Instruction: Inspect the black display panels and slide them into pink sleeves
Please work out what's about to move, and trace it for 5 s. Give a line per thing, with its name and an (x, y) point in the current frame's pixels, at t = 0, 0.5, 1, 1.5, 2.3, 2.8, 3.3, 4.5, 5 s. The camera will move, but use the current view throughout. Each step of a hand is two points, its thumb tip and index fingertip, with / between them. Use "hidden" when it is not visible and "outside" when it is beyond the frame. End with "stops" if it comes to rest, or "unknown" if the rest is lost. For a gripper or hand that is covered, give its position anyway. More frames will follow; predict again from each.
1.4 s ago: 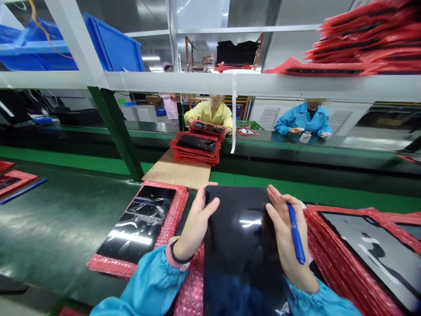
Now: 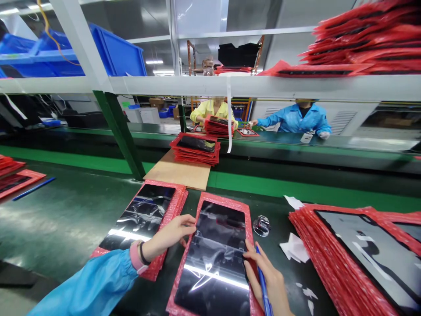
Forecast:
black display panel: (217, 253) (182, 233) (139, 223) (140, 224) (139, 219) stops
black display panel: hidden (224, 252) (224, 252) (224, 252) (224, 252) (227, 251) (235, 207) (224, 178) (224, 165)
pink bubble sleeve: (218, 255) (182, 239) (143, 227) (144, 227) (141, 221) stops
blue pen: (263, 283) (287, 290) (279, 282) (276, 284) (264, 275) (273, 268) (326, 250) (298, 220) (278, 202)
left hand: (201, 228)/(198, 226) (177, 211)/(177, 208) (143, 204)/(144, 199) (140, 200)/(135, 193) (199, 233)/(200, 223) (218, 242)/(219, 223) (214, 185)/(211, 174) (209, 176)/(208, 168) (218, 191)/(228, 183)
right hand: (247, 262)/(243, 258) (258, 250)/(252, 245) (263, 252)/(245, 246) (230, 264)/(239, 275) (233, 262)/(246, 276) (243, 247)/(247, 263) (284, 208)/(270, 202) (256, 194)/(251, 191) (280, 190)/(252, 179)

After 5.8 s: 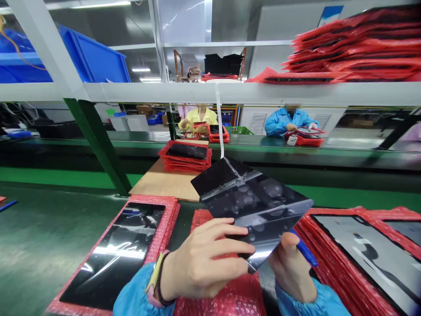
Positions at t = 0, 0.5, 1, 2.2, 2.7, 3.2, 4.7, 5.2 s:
black display panel: (251, 206) (260, 208) (208, 189) (211, 197) (195, 210) (195, 213) (210, 238) (228, 251)
blue pen: (304, 248) (332, 262) (283, 259) (297, 279) (306, 286) hidden (265, 268) (329, 281)
left hand: (239, 266)/(253, 275) (202, 189)/(200, 194) (158, 196)/(161, 193) (158, 184)/(162, 182) (153, 185)/(152, 184) (152, 184)/(151, 186) (165, 210)/(179, 218) (187, 230)/(197, 244)
right hand: (279, 230)/(256, 202) (312, 238)/(264, 211) (240, 232)/(253, 190) (246, 247)/(242, 211) (249, 240)/(235, 241) unknown

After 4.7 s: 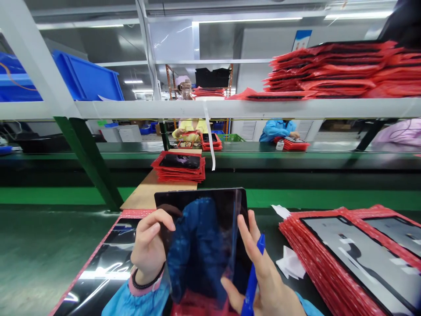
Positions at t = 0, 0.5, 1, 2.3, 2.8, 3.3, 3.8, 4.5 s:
black display panel: (203, 250) (220, 263) (239, 266) (246, 279) (236, 269) (258, 287) (238, 294) (231, 273)
blue pen: (253, 276) (309, 282) (312, 254) (301, 250) (291, 240) (314, 262) (293, 265) (296, 243)
left hand: (157, 225)/(171, 233) (179, 245)/(189, 258) (202, 263)/(181, 218) unknown
right hand: (233, 269)/(245, 236) (263, 256)/(283, 269) (277, 228)/(293, 226) (270, 239)/(281, 232) (259, 224)/(270, 218) (282, 257)/(295, 251) (262, 262)/(275, 261) (260, 221)/(272, 217)

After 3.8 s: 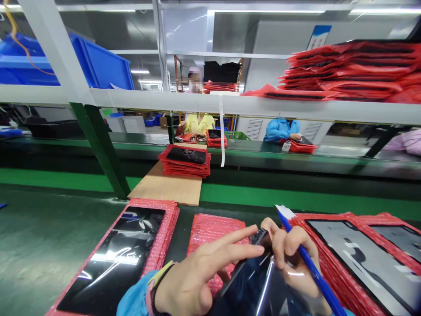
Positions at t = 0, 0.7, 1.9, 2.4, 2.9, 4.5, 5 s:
black display panel: (257, 285) (247, 265) (243, 259) (240, 260) (230, 280) (117, 262) (123, 257)
pink bubble sleeve: (216, 246) (216, 246) (216, 246) (216, 246) (216, 246) (120, 271) (127, 263)
blue pen: (310, 263) (310, 242) (304, 236) (297, 229) (271, 242) hidden (278, 239)
left hand: (208, 300)/(262, 247) (193, 251)/(223, 208) (201, 217)/(207, 183) (200, 211)/(207, 182) (195, 226)/(194, 206) (112, 238)/(121, 222) (122, 220)/(121, 210)
right hand: (278, 258)/(289, 258) (273, 219)/(284, 216) (277, 217)/(284, 210) (264, 213)/(271, 203) (246, 230)/(251, 220) unknown

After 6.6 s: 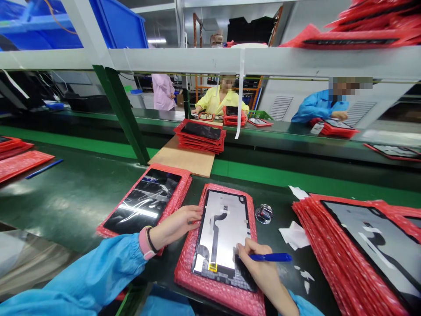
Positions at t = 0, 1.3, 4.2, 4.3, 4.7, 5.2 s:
black display panel: (224, 235) (234, 195) (252, 176) (239, 169) (215, 160) (216, 159)
blue pen: (266, 257) (341, 238) hidden (307, 214) (280, 222) (294, 230)
left hand: (204, 218)/(205, 210) (215, 184)/(216, 169) (197, 155)/(198, 158) (189, 155)/(189, 155) (174, 158)/(175, 159) (169, 154)/(171, 154)
right hand: (236, 244)/(252, 261) (293, 197)/(279, 188) unknown

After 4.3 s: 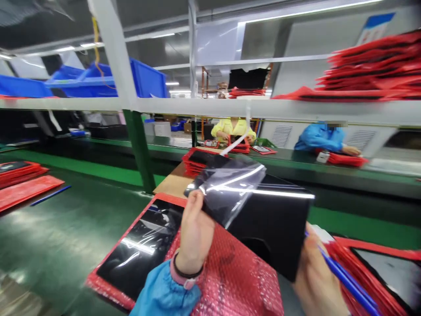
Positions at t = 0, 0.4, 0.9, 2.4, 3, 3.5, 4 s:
black display panel: (253, 211) (229, 200) (231, 199) (236, 241) (240, 248) (233, 249) (242, 253)
blue pen: (345, 279) (315, 290) (339, 310) outside (324, 289) (288, 252) (319, 302)
left hand: (201, 193)/(202, 193) (187, 199)/(189, 200) (182, 193)/(184, 193) (187, 195)/(190, 202) (193, 195)/(203, 206) (203, 199)/(204, 208) (200, 205)/(207, 216)
right hand: (298, 233)/(287, 211) (265, 255)/(282, 210) (279, 270)/(278, 223) (284, 257)/(268, 255) (267, 242)/(253, 231) (247, 231)/(240, 220) (259, 270)/(264, 226)

